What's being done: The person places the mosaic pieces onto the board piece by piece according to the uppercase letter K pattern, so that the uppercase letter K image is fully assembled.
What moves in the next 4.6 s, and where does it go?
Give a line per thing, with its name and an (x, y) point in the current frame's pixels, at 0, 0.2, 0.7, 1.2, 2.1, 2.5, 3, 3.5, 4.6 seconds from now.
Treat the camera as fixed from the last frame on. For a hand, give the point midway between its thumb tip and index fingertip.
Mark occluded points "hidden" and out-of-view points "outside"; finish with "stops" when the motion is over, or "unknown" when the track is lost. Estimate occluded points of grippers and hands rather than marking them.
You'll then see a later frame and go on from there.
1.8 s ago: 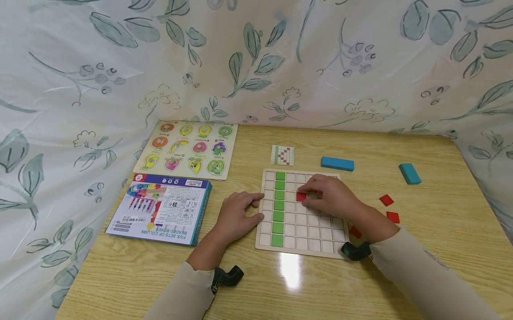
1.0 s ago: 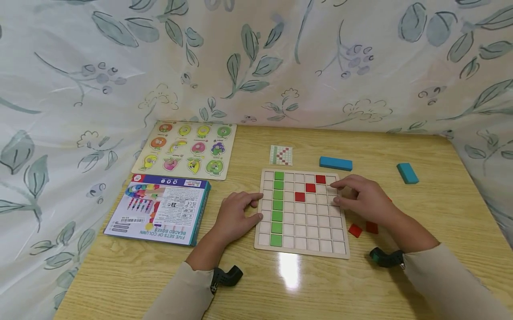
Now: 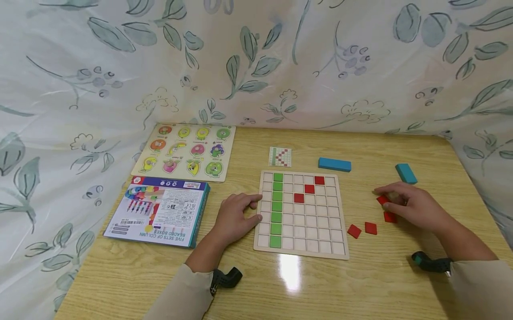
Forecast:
red square mosaic tile: (383, 200) (384, 200) (382, 199) (379, 197) (350, 197) (336, 197) (315, 201) (298, 204) (288, 208)
right hand: (383, 199) (384, 200) (383, 200) (380, 199) (352, 200) (336, 200) (315, 202) (298, 206) (287, 209)

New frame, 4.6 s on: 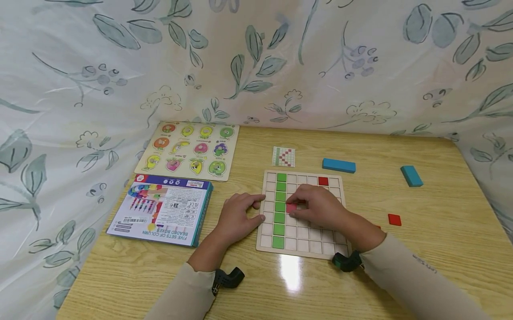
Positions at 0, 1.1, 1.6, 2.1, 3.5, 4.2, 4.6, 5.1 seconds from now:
red square mosaic tile: (394, 220) (394, 220) (394, 220) (394, 220) (387, 217) (348, 213) (332, 213) (314, 216)
right hand: (290, 210) (322, 209) (355, 216) (387, 218) (386, 219) (346, 215) (332, 216) (313, 219)

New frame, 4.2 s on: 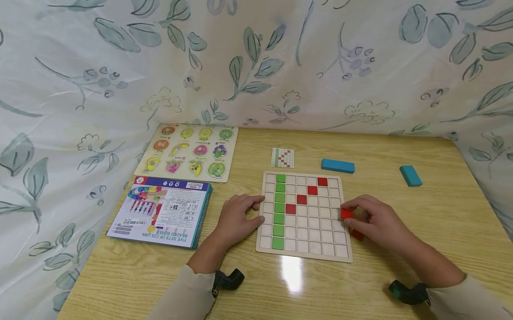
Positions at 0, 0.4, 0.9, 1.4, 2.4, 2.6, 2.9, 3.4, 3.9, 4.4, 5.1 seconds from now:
red square mosaic tile: (347, 213) (330, 214) (313, 217) (302, 220) stops
red square mosaic tile: (375, 229) (375, 229) (375, 229) (375, 229) (375, 229) (375, 229) (375, 229) (375, 229) (374, 231) (374, 229) (364, 224)
right hand: (345, 216) (331, 216) (312, 219) (301, 223) (313, 221) (324, 221) (341, 221) (365, 225) (375, 229) (374, 231) (363, 226)

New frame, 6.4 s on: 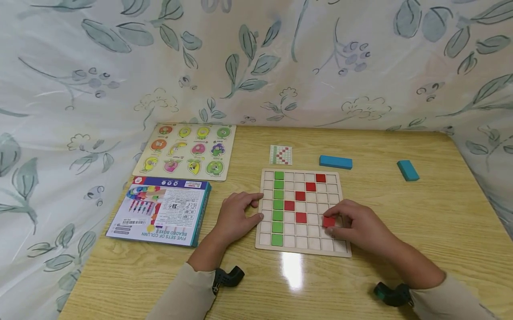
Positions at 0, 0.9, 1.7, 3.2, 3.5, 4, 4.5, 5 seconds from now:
red square mosaic tile: (329, 221) (315, 228) stops
red square mosaic tile: (356, 229) (356, 229) (356, 229) (356, 229) (356, 229) (356, 228) (358, 228) (344, 234)
right hand: (328, 225) (314, 233) (313, 234) (354, 230) (356, 231) (357, 229) (357, 229) (343, 236)

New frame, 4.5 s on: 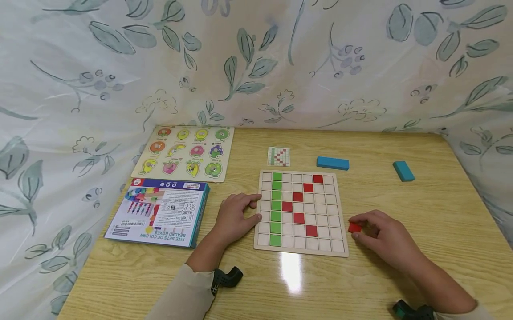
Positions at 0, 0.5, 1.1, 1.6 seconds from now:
red square mosaic tile: (355, 228) (342, 233) (329, 241) (325, 243)
right hand: (354, 229) (340, 236) (328, 244) (325, 246)

